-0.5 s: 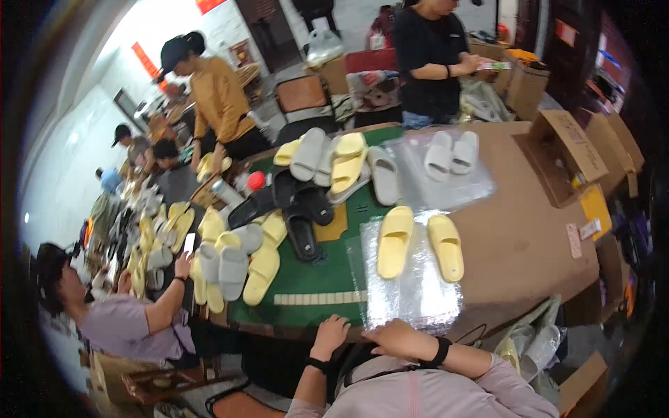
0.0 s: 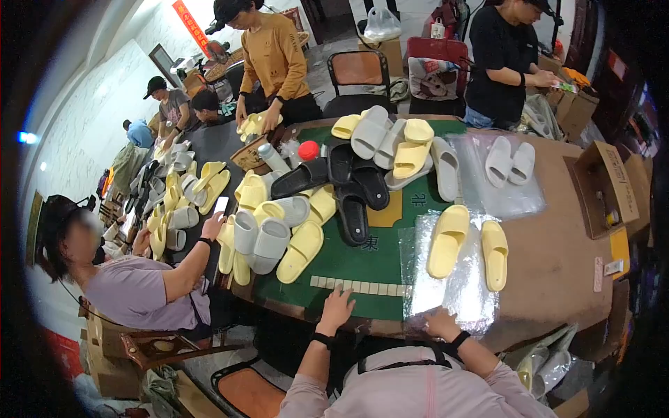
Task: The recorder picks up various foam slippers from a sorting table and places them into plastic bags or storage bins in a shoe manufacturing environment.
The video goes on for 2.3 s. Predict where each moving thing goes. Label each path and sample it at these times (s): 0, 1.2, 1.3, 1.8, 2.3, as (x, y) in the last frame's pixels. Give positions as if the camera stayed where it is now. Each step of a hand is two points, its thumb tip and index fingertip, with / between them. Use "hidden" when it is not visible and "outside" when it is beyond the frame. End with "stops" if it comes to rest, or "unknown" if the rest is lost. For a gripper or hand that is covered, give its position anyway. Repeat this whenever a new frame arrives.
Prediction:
yellow foam slipper: (494, 254) (494, 254) (494, 254) (501, 250) (467, 246)
left hand: (353, 302)/(350, 290) (383, 254)/(378, 237) (415, 290)/(418, 275) (423, 328)/(429, 319) (431, 325)/(437, 315)
right hand: (423, 328)/(426, 315) (441, 300)/(443, 295) (466, 275)/(470, 268) (483, 247)/(485, 239) (443, 256)/(446, 248)

